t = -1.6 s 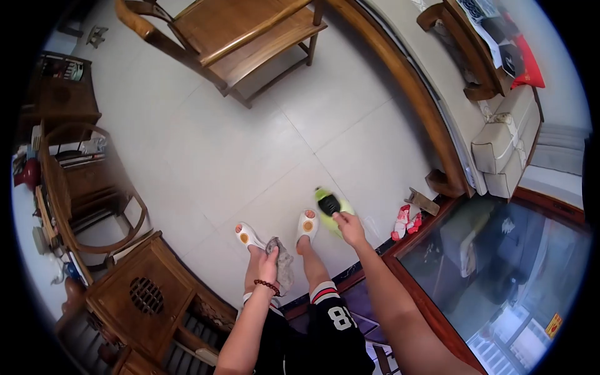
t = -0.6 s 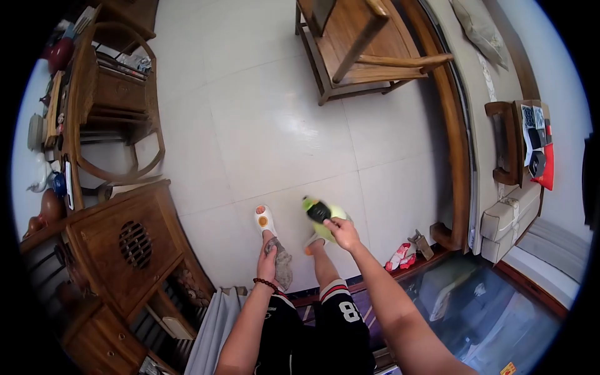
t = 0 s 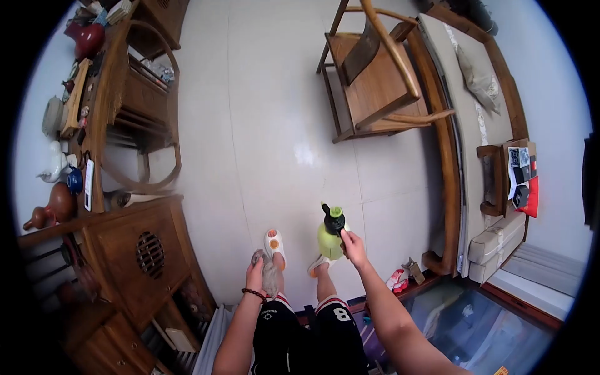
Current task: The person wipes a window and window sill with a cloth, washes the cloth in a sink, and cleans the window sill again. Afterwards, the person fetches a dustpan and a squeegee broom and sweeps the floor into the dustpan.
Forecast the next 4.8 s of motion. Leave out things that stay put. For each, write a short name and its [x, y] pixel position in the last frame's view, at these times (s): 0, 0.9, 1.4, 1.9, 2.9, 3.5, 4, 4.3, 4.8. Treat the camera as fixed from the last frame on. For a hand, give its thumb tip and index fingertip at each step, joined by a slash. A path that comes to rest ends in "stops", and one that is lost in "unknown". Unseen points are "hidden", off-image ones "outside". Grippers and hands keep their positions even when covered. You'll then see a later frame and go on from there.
green pump spray bottle: [332, 235] [474, 104] [403, 82] [383, 88] stops
gray cleaning cloth: [267, 273] [358, 232] [372, 248] [360, 252] [298, 279] [109, 289] [81, 252] stops
left hand: [261, 258]/[265, 255] [355, 212]/[352, 209] [361, 238]/[361, 236] [346, 242]/[350, 241] [293, 283]/[290, 268] [119, 298]/[121, 289] [96, 262]/[96, 263] [125, 279]/[125, 276] [127, 145]/[131, 142]
right hand: [345, 231]/[342, 240] [487, 123]/[489, 132] [413, 84]/[416, 88] [396, 88]/[400, 92] [414, 141]/[412, 142] [109, 294]/[107, 287] [80, 261]/[74, 238] [139, 254]/[138, 238] [158, 110]/[169, 104]

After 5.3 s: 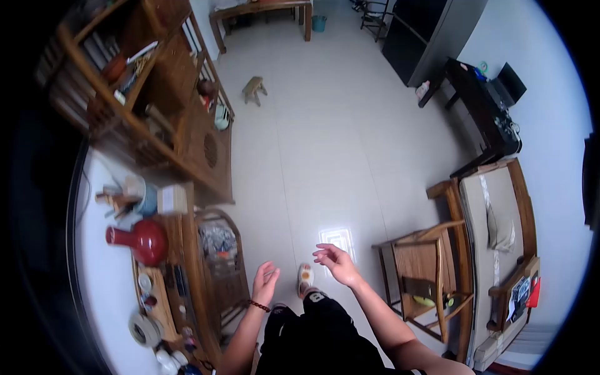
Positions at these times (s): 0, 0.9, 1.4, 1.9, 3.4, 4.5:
left hand: [278, 271]/[272, 263] [317, 41]/[314, 43] [313, 15]/[312, 17] unknown
right hand: [320, 256]/[318, 247] [358, 52]/[360, 55] [350, 18]/[352, 19] unknown

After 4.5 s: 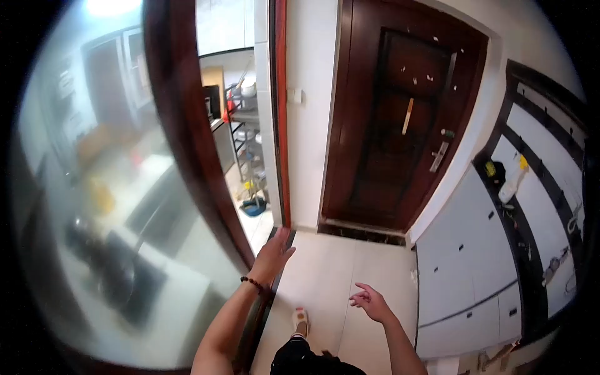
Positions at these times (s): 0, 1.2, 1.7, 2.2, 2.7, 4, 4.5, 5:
blue long-handled dustpan: [253, 205] [253, 205] [233, 160] [225, 156] [207, 162] [306, 253] [322, 366] outside
blue broom with metal handle: hidden [246, 140] [235, 160] [222, 156] [209, 172] [316, 258] [327, 368] outside
left hand: [293, 251]/[281, 227] [246, 144]/[243, 148] [248, 156]/[242, 158] [231, 160]/[228, 161] [224, 163]/[219, 163] [327, 243]/[324, 252] [348, 318]/[348, 328] outside
right hand: [355, 301]/[355, 289] [279, 141]/[279, 141] [242, 136]/[244, 135] [232, 147]/[233, 156] [222, 170]/[222, 173] [321, 253]/[324, 254] [344, 326]/[342, 332] outside

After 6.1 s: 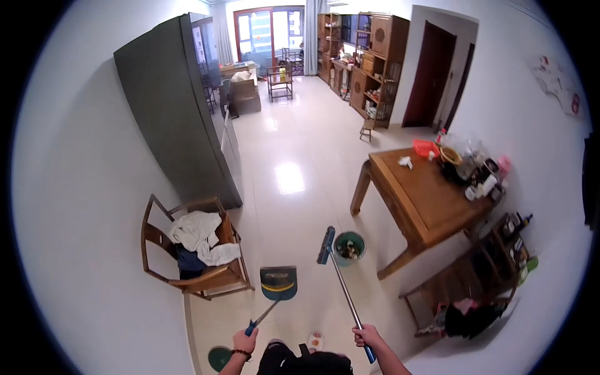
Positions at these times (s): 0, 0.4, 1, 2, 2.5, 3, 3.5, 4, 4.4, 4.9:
blue long-handled dustpan: [278, 283] [274, 180] [289, 116] [297, 81] [297, 74] [301, 70] [301, 68] stops
blue broom with metal handle: [326, 245] [304, 170] [311, 110] [328, 98] [323, 92] [313, 88] [310, 77] [292, 80] [300, 76] [303, 74]
left hand: [258, 329]/[252, 335] [260, 213]/[256, 224] [275, 125]/[271, 132] [287, 81]/[284, 85] [286, 72]/[284, 75] [287, 66]/[284, 67] [289, 62]/[286, 63] [293, 60]/[291, 61] stops
right hand: [353, 330]/[352, 331] [336, 217]/[337, 220] [317, 136]/[318, 137] [325, 102]/[324, 101] [317, 94]/[317, 94] [303, 89]/[304, 88] [298, 76]/[300, 78] [283, 78]/[284, 79] [290, 73]/[291, 74] [288, 70]/[288, 73]

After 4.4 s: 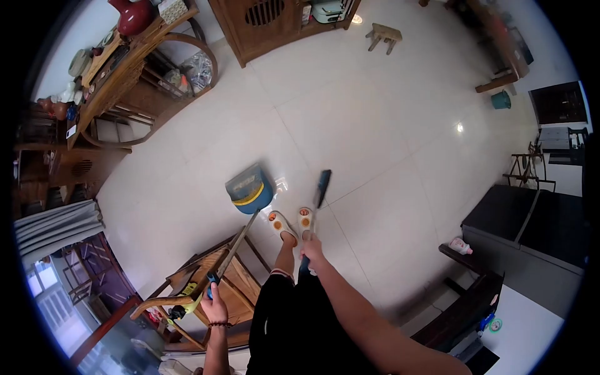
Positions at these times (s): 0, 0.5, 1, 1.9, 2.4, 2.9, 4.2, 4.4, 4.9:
blue long-handled dustpan: [249, 189] [229, 191] [265, 165] [282, 144] [227, 169] [243, 202] [295, 229] [295, 235] [303, 250]
blue broom with metal handle: [322, 188] [317, 175] [437, 194] [321, 100] [329, 74] [247, 126] [262, 155] [282, 212] [280, 207]
left hand: [213, 284]/[220, 293] [207, 279]/[211, 289] [229, 257]/[231, 269] [277, 266]/[290, 276] [263, 268]/[275, 283] [323, 272]/[342, 280] [344, 254]/[346, 265] [344, 257]/[347, 266] [346, 259]/[348, 267]
right hand: [304, 242]/[308, 237] [346, 251]/[349, 240] [430, 244]/[433, 241] [350, 156]/[347, 149] [359, 114]/[356, 109] [315, 142]/[303, 136] [339, 136]/[322, 135] [357, 168]/[339, 168] [346, 167]/[331, 168]

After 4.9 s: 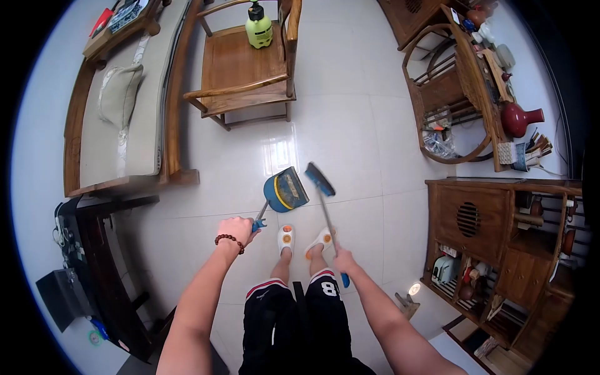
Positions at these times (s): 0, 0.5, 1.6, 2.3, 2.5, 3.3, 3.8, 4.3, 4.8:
blue long-handled dustpan: [285, 190] [278, 193] [230, 221] [228, 210] [264, 184] [392, 117] [397, 58] outside outside
blue broom with metal handle: [320, 179] [349, 144] [221, 185] [288, 173] [334, 150] [425, 159] [406, 166] [380, 50] [388, 23]
left hand: [260, 231]/[246, 230] [252, 237]/[241, 236] [211, 301]/[204, 310] [209, 301]/[202, 313] [233, 279]/[222, 294] [348, 180]/[327, 193] [349, 66]/[333, 66] outside [349, 1]/[339, 1]
right hand: [336, 255]/[338, 240] [365, 221]/[369, 207] [289, 241]/[286, 226] [358, 225]/[355, 215] [395, 206]/[392, 198] [431, 218]/[430, 218] [375, 181]/[375, 179] [368, 76]/[370, 76] [413, 57]/[413, 56]

